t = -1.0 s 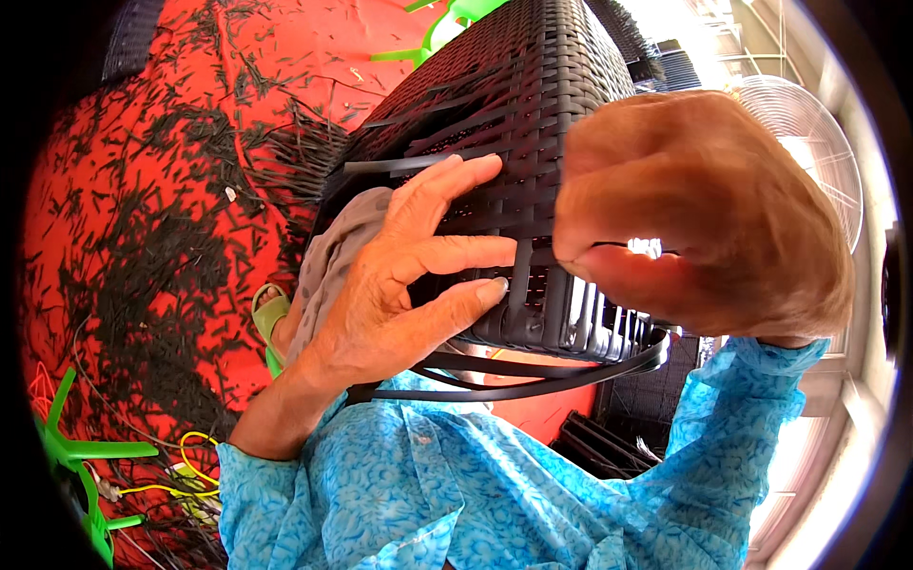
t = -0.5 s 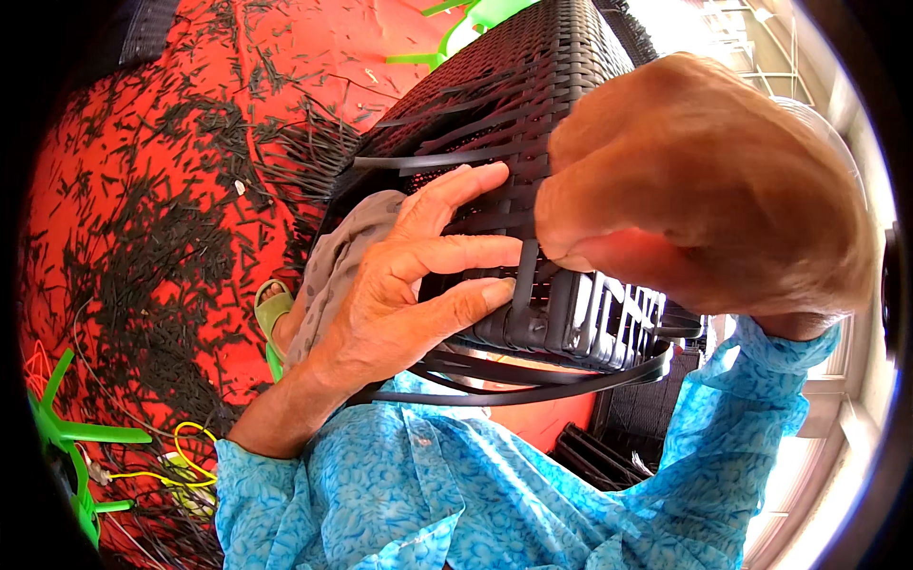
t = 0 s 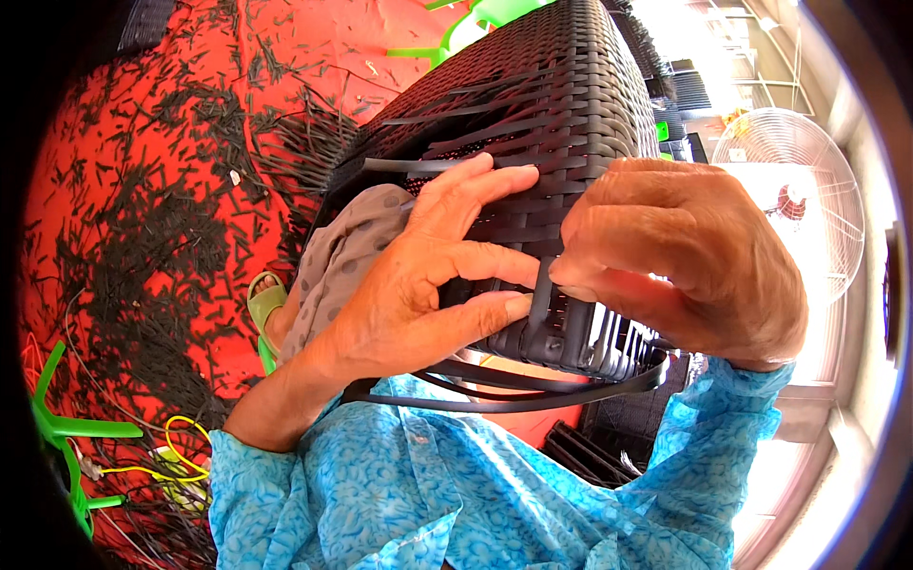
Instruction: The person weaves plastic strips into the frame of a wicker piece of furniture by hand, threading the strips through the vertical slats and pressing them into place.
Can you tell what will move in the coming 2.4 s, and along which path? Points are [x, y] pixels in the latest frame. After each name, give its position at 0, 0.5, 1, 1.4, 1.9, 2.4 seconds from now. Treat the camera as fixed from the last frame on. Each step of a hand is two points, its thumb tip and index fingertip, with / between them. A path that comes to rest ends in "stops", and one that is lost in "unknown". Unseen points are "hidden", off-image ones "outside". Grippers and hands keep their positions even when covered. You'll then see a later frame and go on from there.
black woven wicker furniture piece: [528, 164] [513, 167] [505, 175] [511, 170] [519, 174] [529, 176]
black plastic weaving strip: [553, 285] [506, 275] [504, 280] [477, 249] [470, 260] hidden
left hand: [516, 305]/[525, 277] [485, 291]/[483, 276] [479, 295]/[469, 278] [408, 219]/[393, 238] [380, 211]/[370, 199] [449, 281]/[483, 235]
right hand: [584, 288]/[583, 257] [584, 352]/[563, 218] [587, 348]/[574, 263] [591, 353]/[581, 230] [600, 305]/[607, 250] [607, 304]/[612, 258]

